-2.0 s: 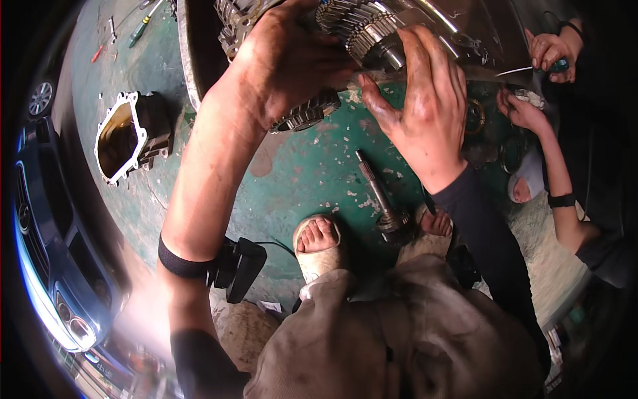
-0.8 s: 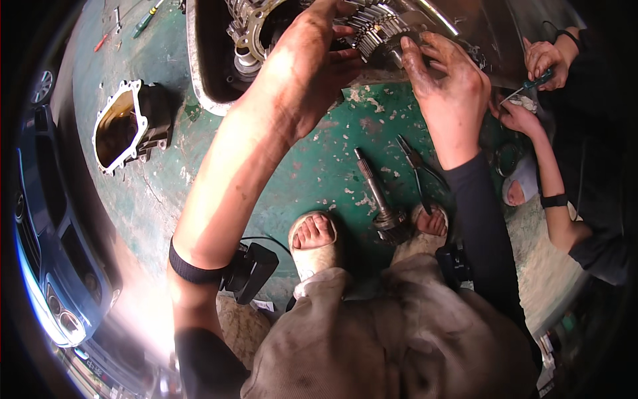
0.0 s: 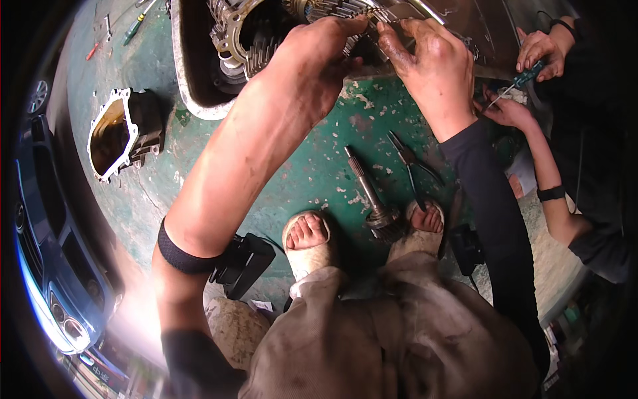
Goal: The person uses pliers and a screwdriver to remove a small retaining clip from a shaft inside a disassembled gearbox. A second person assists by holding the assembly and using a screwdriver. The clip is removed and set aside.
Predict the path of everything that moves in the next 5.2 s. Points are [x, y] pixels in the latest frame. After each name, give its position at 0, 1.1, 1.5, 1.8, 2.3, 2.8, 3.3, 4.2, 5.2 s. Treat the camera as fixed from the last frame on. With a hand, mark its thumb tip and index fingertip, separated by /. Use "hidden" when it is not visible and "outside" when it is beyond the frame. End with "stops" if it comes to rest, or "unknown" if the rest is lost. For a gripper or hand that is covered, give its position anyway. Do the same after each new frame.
snap-ring pliers with dark handles: [410, 162] [454, 120] [424, 98] [421, 93] [419, 91] [419, 83] [411, 77] [422, 80] [430, 73]
left hand: [357, 38]/[360, 26] [442, 164]/[438, 158] [437, 130]/[423, 144] [434, 120]/[417, 142] [429, 115]/[417, 136] [433, 96]/[443, 120] [431, 64]/[449, 102] [436, 56]/[453, 79] [442, 47]/[453, 59]
right hand: [382, 36]/[402, 23] [457, 140]/[453, 134] [434, 92]/[434, 117] [430, 94]/[430, 115] [432, 90]/[429, 101] [450, 181]/[449, 79] [439, 148]/[445, 68] [482, 100]/[460, 76] [458, 162]/[470, 59]

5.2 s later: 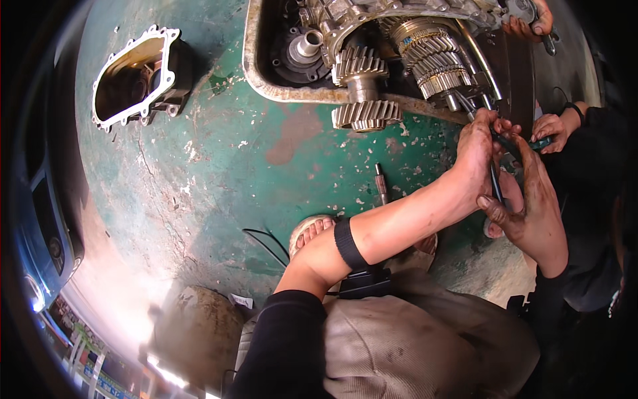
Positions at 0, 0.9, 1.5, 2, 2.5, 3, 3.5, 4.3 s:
left hand: [491, 111]/[497, 125] [493, 105]/[492, 117] [494, 103]/[489, 111] [484, 111]/[489, 122] [489, 120]/[499, 130] [494, 154]/[505, 136] [488, 117]/[496, 119] [485, 111]/[485, 112]
right hand: [488, 202]/[516, 134] [504, 197]/[521, 134] [502, 192]/[521, 129] [485, 185]/[500, 148] [489, 183]/[498, 145] [508, 157]/[500, 144] [505, 156]/[502, 137] [487, 205]/[515, 137]

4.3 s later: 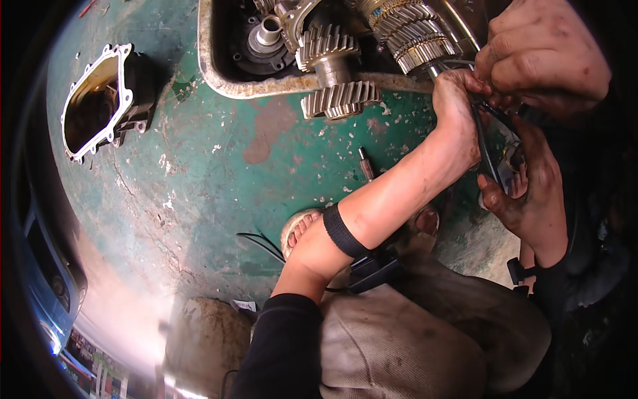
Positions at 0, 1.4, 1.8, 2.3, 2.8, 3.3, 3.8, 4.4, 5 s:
snap-ring pliers with dark handles: [475, 104] [470, 110] [460, 106] [470, 121] [465, 115] [464, 108] [467, 113] stops
left hand: [473, 82]/[473, 83] [486, 98]/[493, 99] [476, 107]/[481, 104] [485, 110]/[483, 122] [472, 102]/[477, 111] [464, 80]/[474, 100] [460, 69]/[472, 92] stops
right hand: [485, 186]/[509, 109] [472, 167]/[494, 110] [462, 158]/[473, 121] [491, 125]/[481, 122] [485, 117]/[474, 114] [480, 110]/[477, 109] [475, 186]/[500, 117] [477, 184]/[494, 115] [476, 185]/[492, 119]

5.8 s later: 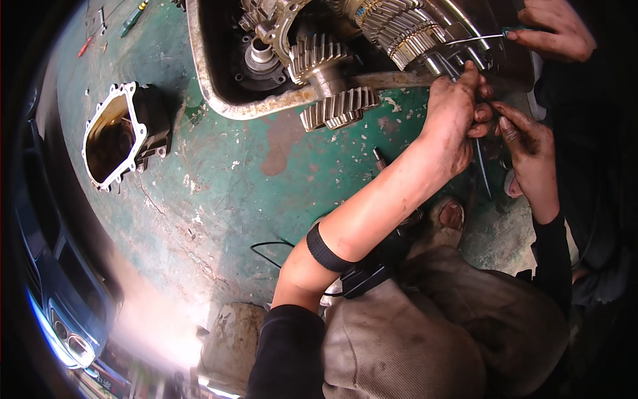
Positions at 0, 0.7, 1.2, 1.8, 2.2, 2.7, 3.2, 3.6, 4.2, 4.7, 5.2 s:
snap-ring pliers with dark handles: [472, 103] [466, 101] [464, 101] [466, 102] [469, 105] [468, 109] [462, 106] [467, 105] [459, 106] [440, 101] [449, 120]
left hand: [469, 61]/[478, 79] [466, 64]/[469, 78] [465, 66]/[468, 79] [470, 69]/[473, 82] [493, 103]/[506, 109] [485, 94]/[500, 108] [481, 94]/[493, 108] [483, 88]/[497, 104] [471, 120]/[462, 120] [322, 82]/[314, 81] [443, 142]/[444, 153]
right hand: [497, 121]/[490, 103] [480, 185]/[502, 108] [472, 184]/[494, 110] [474, 180]/[493, 111] [475, 175]/[492, 108] [477, 173]/[491, 105] [475, 153]/[475, 109] [485, 145]/[479, 114] [466, 147]/[467, 117] [448, 147]/[449, 101] [468, 145]/[464, 124]

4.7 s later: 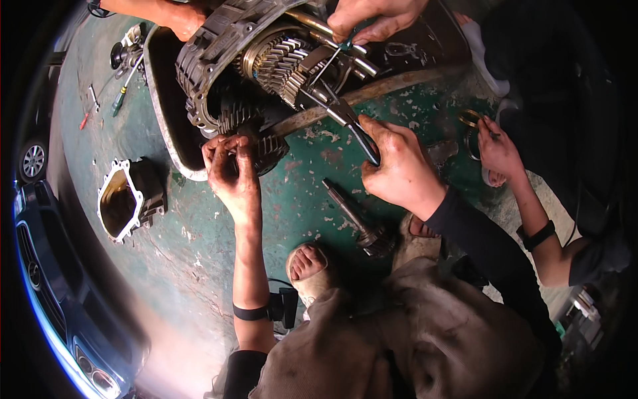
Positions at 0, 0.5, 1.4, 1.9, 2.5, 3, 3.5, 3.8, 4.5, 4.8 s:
snap-ring pliers with dark handles: [350, 122] [361, 136] [360, 116] [358, 118] [360, 112] [361, 110] [367, 114] stops
left hand: [244, 141]/[241, 141] [360, 158]/[372, 167] [372, 132]/[382, 159] [368, 140]/[376, 163] [353, 74]/[380, 93] [359, 71]/[356, 105] [371, 76]/[363, 102] [375, 75]/[366, 100] [378, 77]/[369, 96] [378, 77]/[371, 94]
right hand: [372, 161]/[360, 118] [383, 153]/[377, 134] [394, 128]/[384, 110] [393, 123]/[383, 112] [391, 111]/[389, 99] [398, 192]/[412, 96] [397, 186]/[398, 102] [394, 190]/[396, 102] [402, 184]/[400, 108] [393, 191]/[395, 111]

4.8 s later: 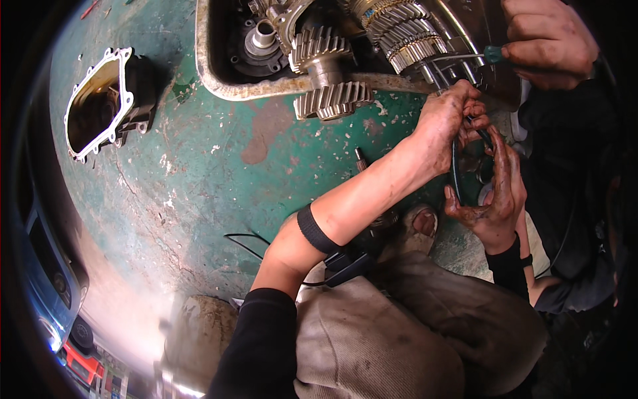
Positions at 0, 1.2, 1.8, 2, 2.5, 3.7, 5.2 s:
snap-ring pliers with dark handles: [459, 114] [448, 144] [453, 124] [453, 123] [451, 148] [446, 108] [451, 115]
left hand: [476, 88]/[466, 98] [458, 83]/[457, 94] [464, 88]/[455, 99] [469, 90]/[456, 99] [471, 83]/[467, 95] [461, 89]/[464, 102] [472, 100]/[475, 112]
right hand: [447, 189]/[490, 128] [448, 188]/[491, 125] [440, 187]/[485, 126] [441, 184]/[485, 125] [443, 182]/[485, 125] [474, 135]/[463, 140] [435, 201]/[481, 135]

